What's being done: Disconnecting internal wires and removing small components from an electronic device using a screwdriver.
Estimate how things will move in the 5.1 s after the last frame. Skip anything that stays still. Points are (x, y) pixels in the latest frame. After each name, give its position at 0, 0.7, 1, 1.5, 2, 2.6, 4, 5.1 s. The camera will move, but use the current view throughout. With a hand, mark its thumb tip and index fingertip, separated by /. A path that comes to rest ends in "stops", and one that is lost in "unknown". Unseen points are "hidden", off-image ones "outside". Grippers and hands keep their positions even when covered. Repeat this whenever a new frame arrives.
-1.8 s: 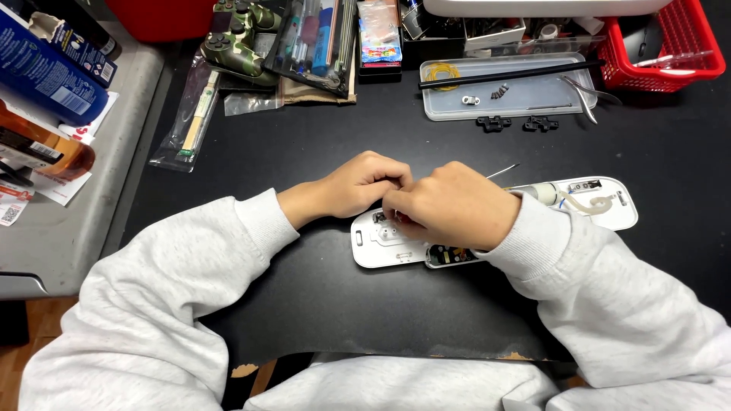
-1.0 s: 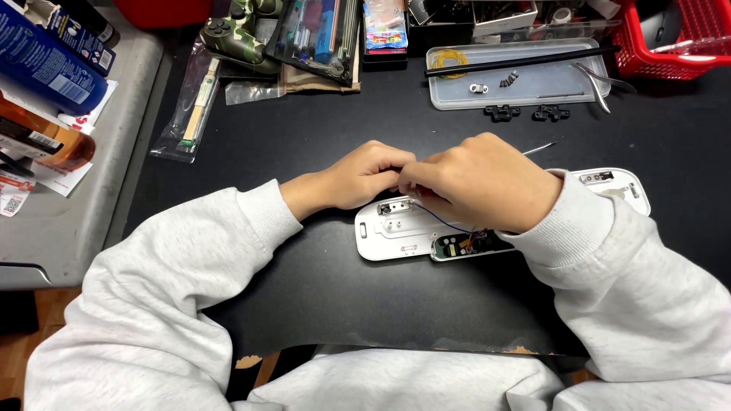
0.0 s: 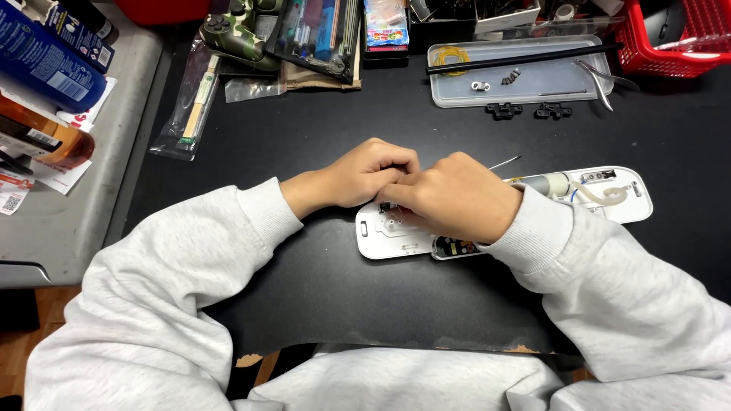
red-handled screwdriver: (497, 166) (481, 167) (479, 172) (476, 173) (483, 164) (528, 146) (502, 152) (468, 121)
small metal contact plate: (388, 207) hidden hidden hidden hidden (377, 202) (374, 200) (367, 197)
left hand: (398, 173)/(413, 190) (401, 171)/(411, 188) (403, 170)/(411, 188) (402, 169)/(410, 188) (403, 168)/(409, 186) (393, 180)/(403, 187) (375, 191)/(366, 198) (366, 189)/(362, 196)
right hand: (400, 208)/(401, 200) (396, 207)/(392, 201) (396, 202)/(393, 200) (394, 204)/(391, 203) (398, 198)/(395, 198) (417, 192)/(426, 191) (396, 207)/(406, 203) (388, 194)/(389, 193)

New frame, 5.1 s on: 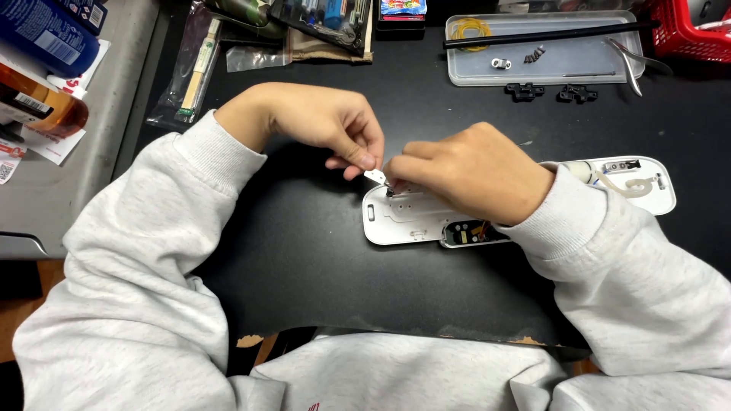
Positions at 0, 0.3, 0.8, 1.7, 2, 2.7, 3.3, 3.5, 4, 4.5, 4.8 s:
red-handled screwdriver: (493, 99) (483, 89) (585, 106) (534, 75) (544, 76) (593, 52) (591, 46) (498, 93) (474, 84) (467, 83) (444, 107)
small metal contact plate: (378, 178) hidden hidden (471, 107) (471, 107) (471, 107) (471, 107) (470, 105) (464, 95) hidden hidden
left hand: (377, 169)/(372, 177) (402, 106)/(409, 110) (403, 97)/(408, 103) (406, 101)/(410, 104) (406, 101)/(410, 106) (407, 102)/(410, 106) (409, 108)/(403, 108) (411, 116)/(398, 115) (411, 112)/(403, 112) (410, 114)/(416, 98) (415, 101)/(424, 60)
right hand: (400, 176)/(401, 175) (456, 90)/(459, 91) (458, 106)/(483, 91) (523, 93)/(519, 82) (533, 100)/(533, 84) (567, 84)/(570, 70) (557, 83)/(566, 66) (484, 108)/(480, 94) (470, 96)/(474, 83) (452, 96)/(461, 70) (428, 107)/(428, 97)

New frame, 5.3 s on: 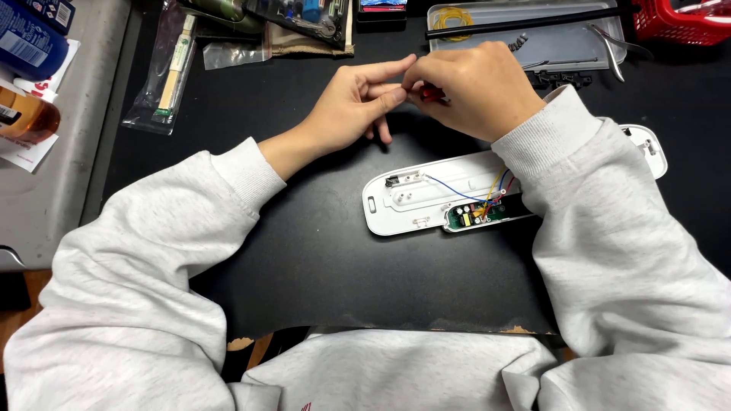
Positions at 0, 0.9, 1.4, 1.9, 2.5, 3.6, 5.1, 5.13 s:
red-handled screwdriver: (434, 95) (475, 59) (462, 70) (461, 69) (461, 66) (458, 73) stops
left hand: (405, 93)/(416, 56) (400, 82)/(418, 87) (396, 74)/(418, 86) (404, 90)/(418, 99) (390, 185)/(387, 183) (384, 181)/(375, 188) (377, 178)/(381, 184) (378, 179)/(385, 184)
right hand: (407, 92)/(417, 88) (466, 74)/(462, 70) (460, 79)/(461, 73) (458, 75)/(464, 69) (460, 71)/(461, 64) (455, 77)/(455, 73) (454, 83)/(452, 77) (454, 83)/(452, 77)

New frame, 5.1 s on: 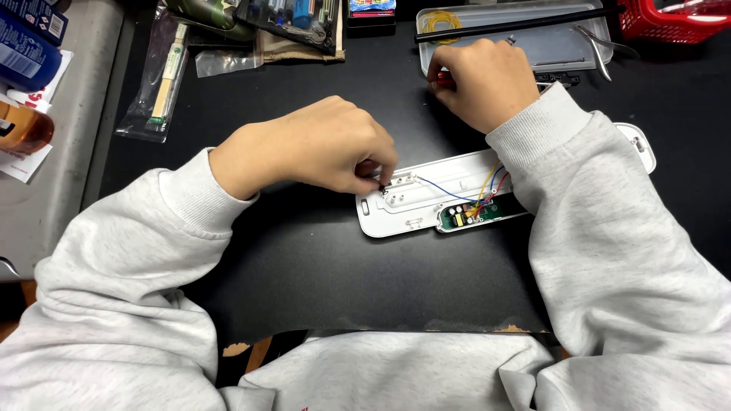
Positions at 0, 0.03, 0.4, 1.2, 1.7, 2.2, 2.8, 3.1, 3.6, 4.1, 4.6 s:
red-handled screwdriver: (444, 79) (444, 79) (444, 79) (443, 81) (442, 82) (443, 82) (443, 83) (442, 83) (438, 83) (432, 96) (434, 95)
left hand: (367, 179)/(371, 185) (368, 180)/(375, 185) (371, 183)/(378, 188) (371, 177)/(356, 181) (373, 175)/(354, 174) (376, 175)/(365, 175) (379, 180)/(372, 177) (382, 179)/(373, 177) (394, 138)/(397, 139) (395, 90)/(396, 97) (398, 91)/(392, 96)
right hand: (442, 85)/(440, 78) (443, 85)/(440, 79) (442, 86)/(440, 79) (443, 87)/(439, 82) (440, 86)/(438, 82) (441, 87)/(438, 83) (439, 87)/(438, 83) (439, 88)/(437, 82) (428, 89)/(427, 82) (402, 88)/(412, 89) (412, 87)/(407, 89)

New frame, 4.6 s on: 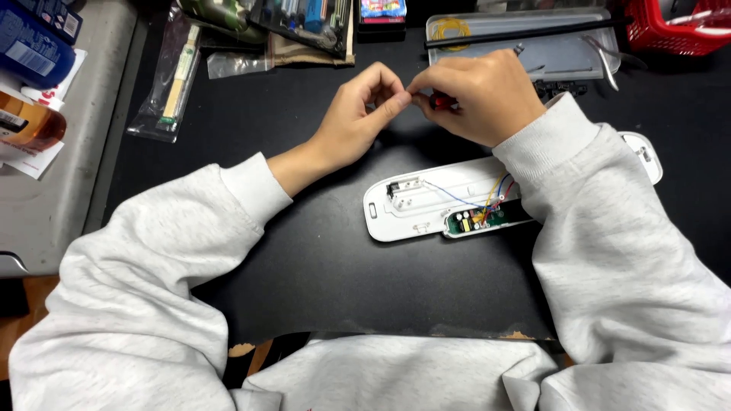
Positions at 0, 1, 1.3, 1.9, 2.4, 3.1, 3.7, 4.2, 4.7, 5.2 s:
white electronic device housing with circuit board: (509, 188) (509, 189) (508, 188) (507, 189) (505, 189) (507, 189) (435, 185) (364, 173) (362, 195) (359, 209)
red-handled screwdriver: (442, 102) (467, 70) (466, 72) (465, 75) (465, 78) (487, 49) (595, 58) (564, 102) (547, 116) (527, 138)
left hand: (407, 97)/(400, 102) (423, 184)/(411, 172) (423, 184)/(411, 172) (422, 184)/(411, 172) (422, 183)/(411, 172) (422, 187)/(437, 168) (334, 171)/(352, 161) (421, 150)/(408, 134) (450, 180)/(442, 169) (454, 183)/(455, 177)
right hand: (421, 93)/(416, 95) (465, 84)/(463, 77) (461, 84)/(464, 76) (464, 85)/(467, 79) (463, 84)/(469, 80) (459, 38)/(466, 39) (602, 44)/(600, 16) (569, 96)/(597, 57) (526, 118)/(585, 68) (507, 150)/(563, 97)

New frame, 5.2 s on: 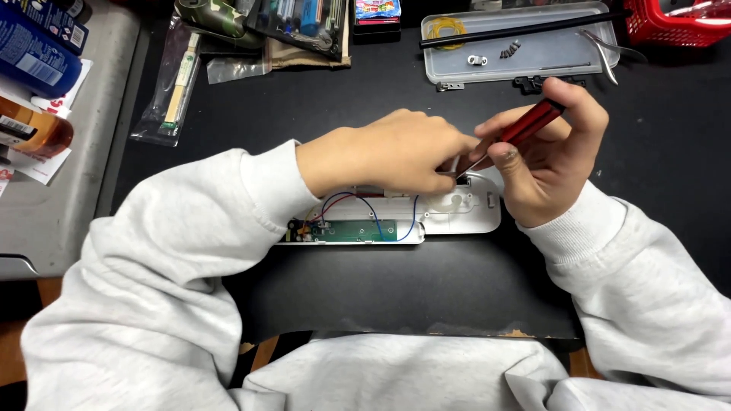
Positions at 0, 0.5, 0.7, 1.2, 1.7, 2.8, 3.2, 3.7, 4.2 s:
red-handled screwdriver: (514, 134) (521, 152) (520, 155) (517, 150) (511, 150) (512, 167) (512, 170) (511, 173) (510, 166)
left hand: (447, 181)/(449, 175) (447, 191)/(451, 188) stops
right hand: (496, 146)/(548, 92) (509, 156)/(555, 121) (502, 160)/(556, 127) (502, 157)/(547, 114) (504, 161)/(539, 112) (529, 178)/(548, 131) (522, 181)/(541, 144) (504, 187)/(546, 148) (493, 176)/(551, 136)

